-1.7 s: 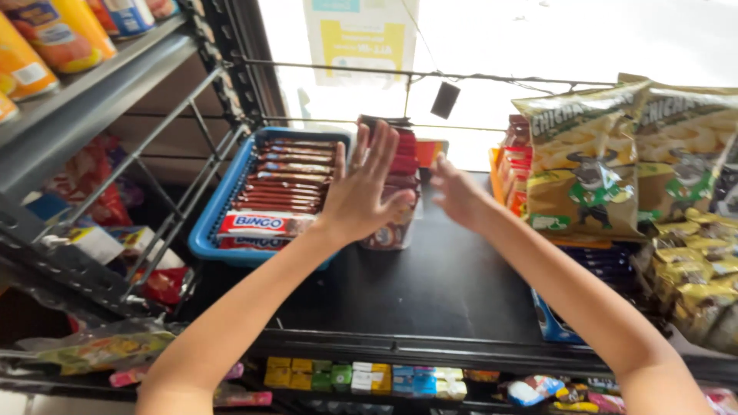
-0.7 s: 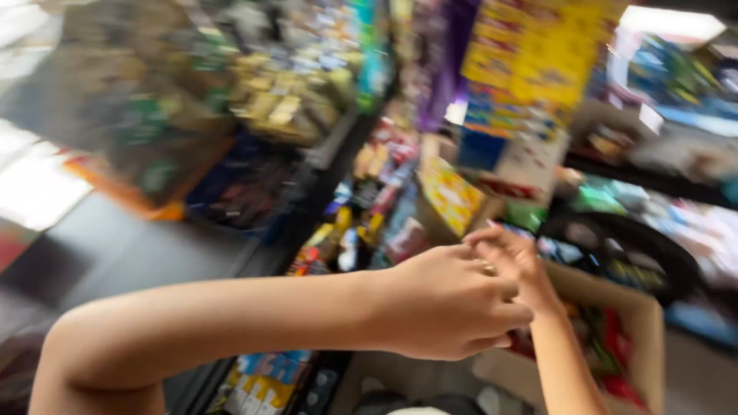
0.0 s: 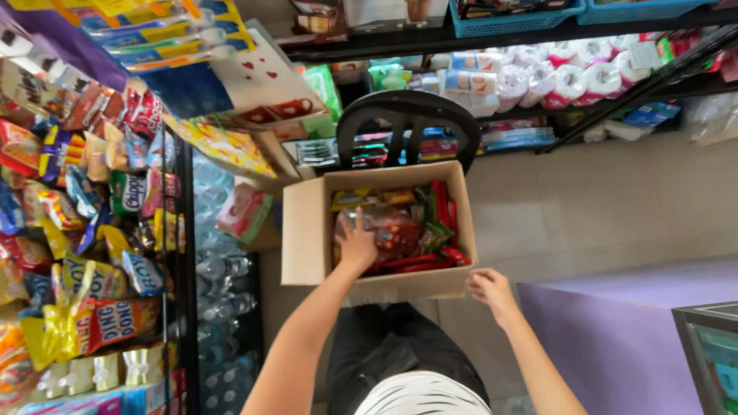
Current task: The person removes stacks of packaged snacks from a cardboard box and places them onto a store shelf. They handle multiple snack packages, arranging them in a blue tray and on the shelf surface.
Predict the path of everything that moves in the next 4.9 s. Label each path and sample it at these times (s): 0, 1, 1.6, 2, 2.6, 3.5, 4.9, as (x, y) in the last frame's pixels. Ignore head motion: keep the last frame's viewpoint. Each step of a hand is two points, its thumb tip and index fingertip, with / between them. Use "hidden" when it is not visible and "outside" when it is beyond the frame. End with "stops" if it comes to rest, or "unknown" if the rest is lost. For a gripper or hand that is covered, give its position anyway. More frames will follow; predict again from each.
clear plastic tray with red snack packets: (378, 234) (408, 202) (392, 200) (387, 206) (400, 227) (395, 226) (394, 239)
red Fita cracker pack: (453, 254) (482, 188) (460, 144) stops
brown and orange snack packet: hidden hidden (436, 191) (436, 191) (445, 182) (459, 152) hidden
left hand: (373, 240)/(379, 228) (382, 225)/(390, 197) (383, 220)/(381, 191) (388, 238)/(369, 220) (388, 274)/(374, 255) (388, 265)/(370, 250) (389, 280)/(368, 266)
right hand: (478, 275)/(472, 272) (490, 177)/(493, 179) (467, 225)/(467, 215) (453, 192)/(451, 190) (455, 196)/(441, 200) (474, 159)/(472, 125) (496, 180)/(491, 175)

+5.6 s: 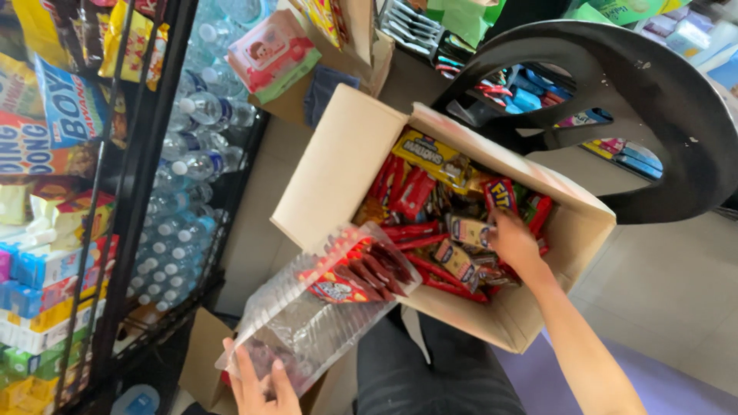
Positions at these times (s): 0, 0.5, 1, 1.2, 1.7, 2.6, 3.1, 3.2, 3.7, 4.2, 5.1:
clear plastic tray with red snack packets: (321, 309) (336, 303) (347, 303) (342, 304) (346, 317) (321, 310) (333, 317) (352, 317) (396, 320) outside hidden
bunch of SkyFlakes cracker packets: (470, 234) (365, 337) (349, 292) (454, 267) (465, 273) (465, 271) (466, 270) (483, 265) (610, 329) outside hidden
yellow snack pack: (431, 158) (431, 158) (431, 158) (431, 158) (431, 158) (443, 145) (474, 195) (474, 195) hidden hidden hidden
left hand: (275, 365)/(240, 345) (277, 369)/(248, 340) (302, 370)/(282, 331) (298, 372)/(276, 334) (287, 376)/(267, 337) (274, 350)/(249, 317) (274, 369)/(248, 326) (283, 385)/(257, 341) (373, 384)/(365, 289) unknown
right hand: (488, 234)/(493, 215) (395, 355)/(377, 343) (365, 289)/(361, 273) (501, 265)/(509, 233) (482, 287)/(481, 278) (440, 178)/(438, 143) (490, 281)/(480, 256) (502, 284)/(499, 260) (599, 364)/(614, 334) outside unknown

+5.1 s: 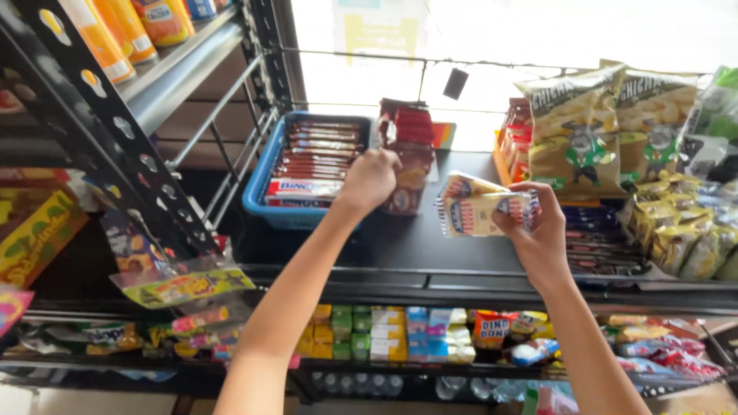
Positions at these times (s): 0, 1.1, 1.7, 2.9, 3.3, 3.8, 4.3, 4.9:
bunch of SkyFlakes cracker packets: (487, 210) (422, 150) (425, 146) (419, 143) (416, 156) (413, 177) (415, 175) (421, 178)
left hand: (392, 167)/(399, 166) (401, 152)/(400, 156) (401, 145)/(402, 139) (412, 146)/(409, 112) (410, 147)/(412, 114) (402, 149)/(407, 152) (401, 153)/(405, 154) (416, 158)/(422, 154)
right hand: (496, 216)/(509, 192) (431, 137)/(416, 117) (434, 133)/(443, 112) (421, 152)/(429, 131) (427, 141)/(424, 121) (424, 163)/(419, 146) (428, 157)/(419, 153) (437, 162)/(447, 178)

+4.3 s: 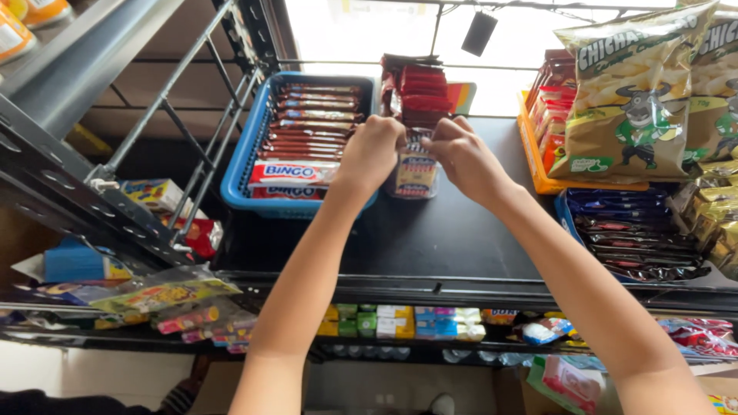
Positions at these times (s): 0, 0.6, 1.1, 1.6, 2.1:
left hand: (398, 142)/(403, 142) (418, 150)/(426, 146) (414, 149)/(426, 147) (413, 147)/(416, 147) (351, 112)/(345, 99)
right hand: (433, 151)/(421, 145) (446, 148)/(458, 168) (442, 149)/(452, 164) (444, 148)/(453, 165) (454, 121)/(438, 126)

